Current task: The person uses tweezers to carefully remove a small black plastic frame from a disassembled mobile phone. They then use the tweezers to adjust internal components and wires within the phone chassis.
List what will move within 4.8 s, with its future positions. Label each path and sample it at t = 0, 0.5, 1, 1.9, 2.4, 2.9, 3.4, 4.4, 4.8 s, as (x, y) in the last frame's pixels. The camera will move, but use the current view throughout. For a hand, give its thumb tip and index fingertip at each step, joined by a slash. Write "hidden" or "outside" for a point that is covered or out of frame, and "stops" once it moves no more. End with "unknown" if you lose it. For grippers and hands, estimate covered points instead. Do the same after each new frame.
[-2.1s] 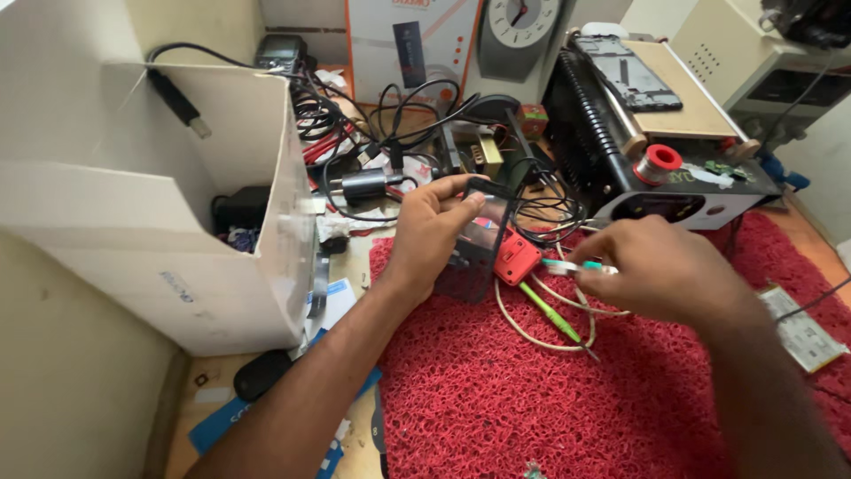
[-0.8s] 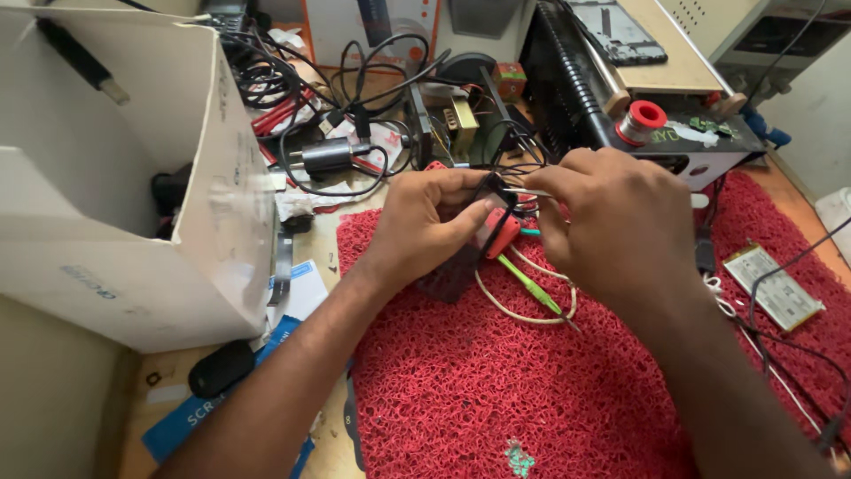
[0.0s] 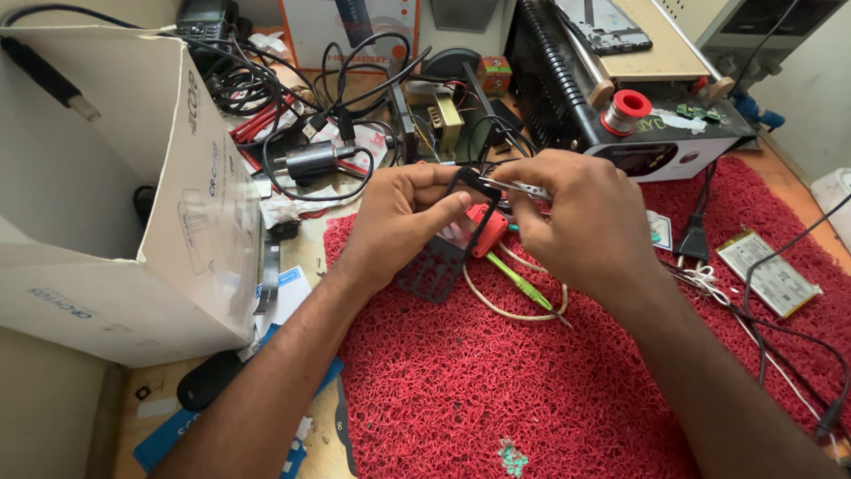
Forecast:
metal tweezers: (529, 190) (522, 185) (518, 184) (506, 182) (512, 183) (516, 183) (511, 184) (509, 183) (518, 168)
left hand: (468, 200)/(478, 180) (458, 192)/(470, 173) (454, 185)/(468, 173) (462, 195)/(474, 177) (458, 191)/(470, 175) (457, 190)/(468, 170) (458, 190)/(472, 175) (457, 193)/(465, 160) (451, 199)/(464, 169)
right hand: (517, 196)/(500, 177) (508, 190)/(492, 164) (502, 192)/(489, 168) (505, 190)/(504, 177) (498, 191)/(497, 171) (499, 183)/(494, 171) (497, 186)/(497, 180) (497, 185)/(494, 178) (511, 168)/(508, 164)

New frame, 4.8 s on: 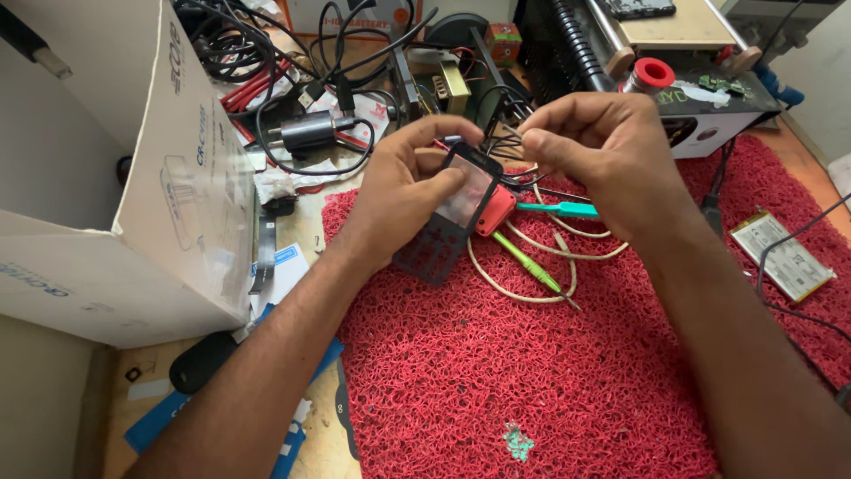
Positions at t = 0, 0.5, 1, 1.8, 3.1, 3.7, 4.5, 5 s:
black plastic phone front frame: (448, 216) (446, 223) (446, 222) (443, 226) (392, 195) (413, 216) (417, 220) (417, 223)
metal tweezers: (535, 138) (527, 165) (531, 147) (560, 151) (560, 151) (559, 155) (543, 167) (543, 167)
left hand: (462, 172)/(476, 139) (469, 151)/(474, 158) (467, 156)/(471, 158) (474, 160)/(482, 158) (409, 113)/(449, 145) (411, 136)/(452, 149) (475, 170)/(472, 166) (469, 165)/(470, 169)
right hand: (528, 139)/(524, 134) (512, 170)/(508, 159) (510, 163)/(513, 142) (501, 167)/(497, 159) (511, 156)/(508, 150) (509, 164)/(506, 159) (494, 180)/(494, 176) (496, 179)/(494, 172)

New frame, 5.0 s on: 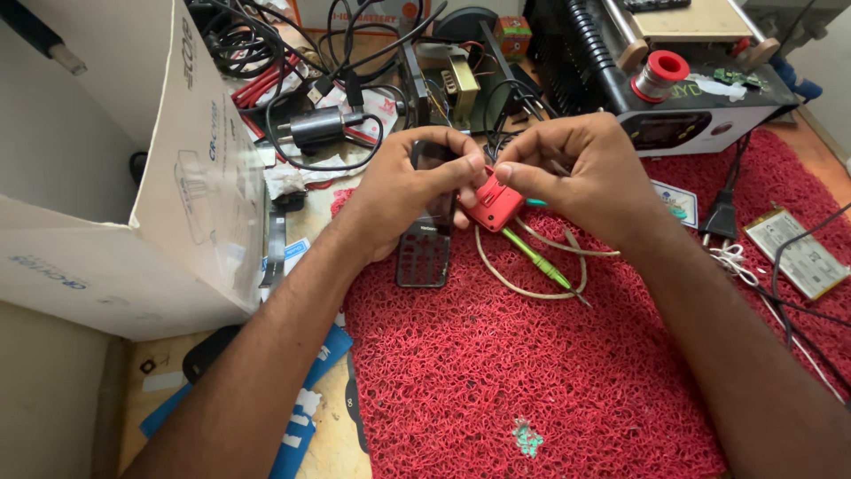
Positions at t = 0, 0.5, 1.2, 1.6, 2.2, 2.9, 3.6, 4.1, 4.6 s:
black plastic phone front frame: (425, 218) (425, 218) (425, 219) (426, 219) (428, 217) (441, 210) hidden hidden (413, 158)
metal tweezers: (553, 162) (547, 160) (548, 156) (553, 154) (560, 149) hidden hidden hidden (465, 78)
left hand: (478, 160)/(479, 163) (479, 155)/(481, 162) (476, 150)/(481, 159) (469, 147)/(478, 160) (468, 152)/(478, 158) (484, 143)/(492, 148) (536, 120)/(561, 140) (452, 61)/(512, 94) (354, 46)/(450, 89)
right hand: (505, 174)/(503, 167) (498, 168)/(494, 161) (501, 172)/(495, 162) (507, 163)/(504, 161) (514, 171)/(509, 170) (514, 175)/(509, 173) (323, 286)/(324, 255) (404, 270)/(410, 233) (471, 112)/(464, 89)

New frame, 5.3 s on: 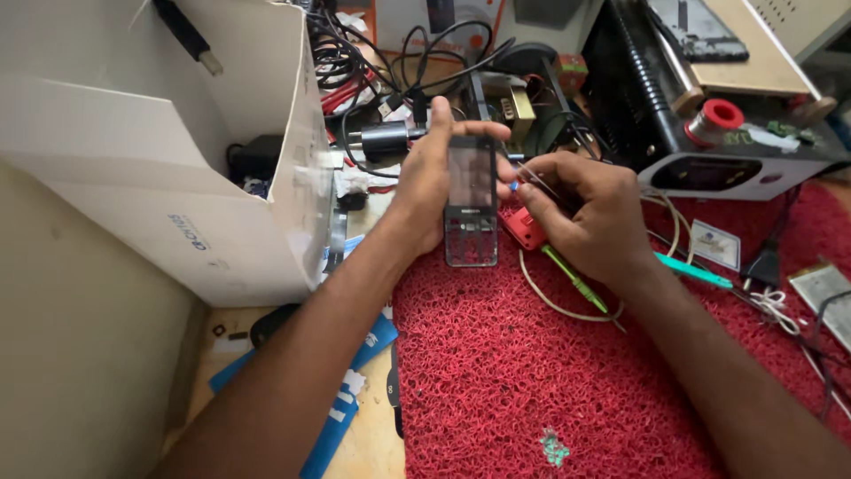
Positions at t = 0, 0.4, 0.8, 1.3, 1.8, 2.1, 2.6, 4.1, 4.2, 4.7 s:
black plastic phone front frame: (471, 201) (459, 200) (466, 180) (486, 183) (478, 163) (485, 173) (488, 175) (477, 164) (481, 170) (490, 179)
metal tweezers: (543, 184) (514, 233) (535, 202) (561, 163) (551, 184) (553, 188) (551, 196) (603, 118) (590, 139) (591, 139)
left hand: (433, 99)/(504, 134) (415, 108)/(478, 139) (435, 114)/(473, 130) (472, 184)/(445, 156) (467, 167)/(466, 126) (478, 180)/(486, 149) (484, 187)/(493, 155) (470, 171)/(463, 156) (471, 175)/(464, 159) (480, 186)/(481, 165)
right hand: (523, 191)/(527, 176) (496, 238)/(488, 206) (500, 203)/(499, 187) (561, 185)/(556, 141) (538, 194)/(553, 160) (546, 194)/(546, 180) (547, 202)/(544, 188) (611, 126)/(575, 140) (603, 127)/(575, 152) (580, 149)/(604, 103)

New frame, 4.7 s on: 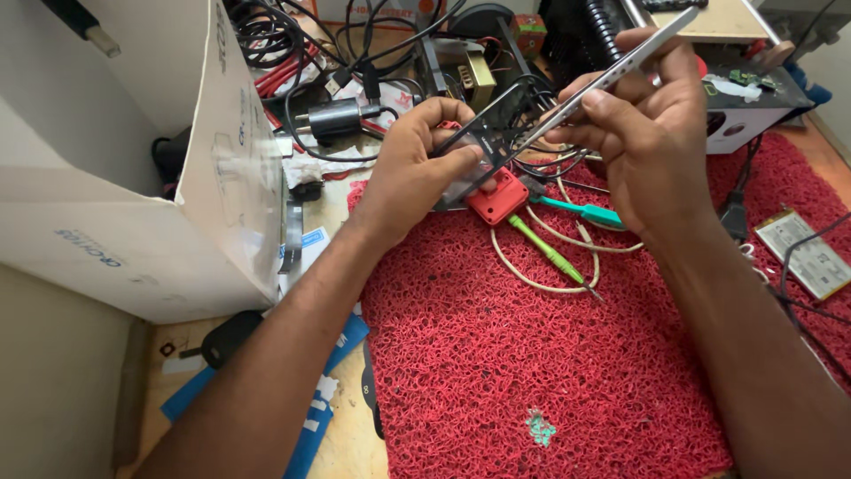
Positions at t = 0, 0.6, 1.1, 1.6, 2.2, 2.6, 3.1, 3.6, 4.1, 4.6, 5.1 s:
black plastic phone front frame: (487, 140) (493, 131) (492, 133) (489, 131) (485, 130) (482, 127) (485, 115) (483, 119) (478, 131) (467, 133) (472, 137)
metal tweezers: (605, 80) (618, 85) (614, 85) (606, 89) (593, 94) (596, 85) (605, 78) (603, 83) (572, 100) (565, 99) (553, 111)
left hand: (476, 150)/(475, 124) (484, 149)/(480, 118) (480, 149)/(478, 115) (481, 148)/(477, 115) (480, 144)/(475, 114) (479, 144)/(474, 113) (469, 134)/(457, 105) (477, 168)/(445, 142) (488, 153)/(503, 124) (486, 148)/(498, 145) (486, 156)/(501, 143)
right hand: (592, 94)/(620, 32) (604, 97)/(694, 5) (606, 91)/outside (601, 86)/(683, 8) (584, 100)/(666, 11) (584, 101)/outside (581, 99)/(689, 13) (573, 97)/outside (571, 98)/(663, 21) (573, 95)/(657, 23) (556, 106)/(640, 28)

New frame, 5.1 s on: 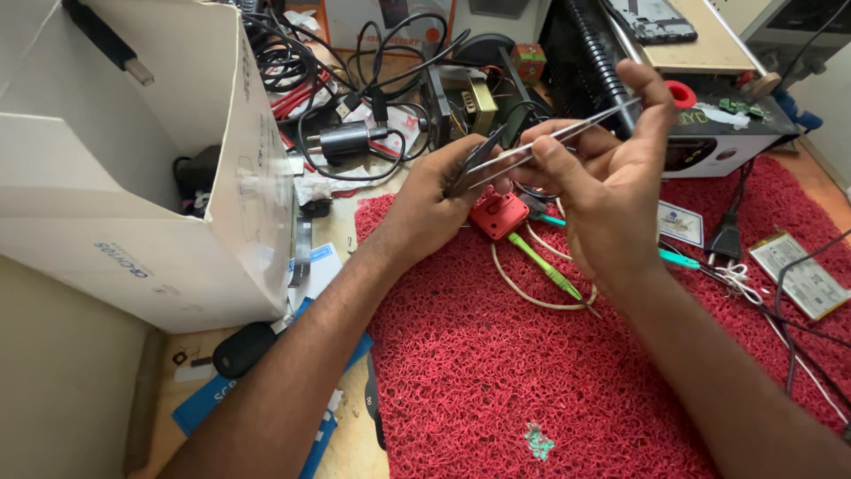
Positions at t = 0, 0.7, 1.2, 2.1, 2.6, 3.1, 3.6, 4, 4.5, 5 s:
black plastic phone front frame: (475, 161) (472, 160) (469, 158) (464, 155) (463, 158) (465, 163) (460, 157) (457, 158) (465, 166) (464, 172)
left hand: (488, 179)/(502, 167) (482, 182)/(499, 166) (478, 181)/(485, 165) (474, 178)/(476, 159) (469, 177)/(476, 159) (469, 181)/(479, 155) (465, 181)/(477, 155) (467, 181)/(475, 161) (461, 192)/(487, 172) (461, 197)/(490, 172)
right hand: (553, 134)/(630, 66) (546, 141)/(615, 76) (540, 140)/(602, 83) (549, 136)/(605, 102) (550, 138)/(612, 108) (551, 140)/(611, 107) (546, 139)/(612, 104) (545, 144)/(611, 108) (539, 145)/(597, 95) (529, 153)/(583, 106)

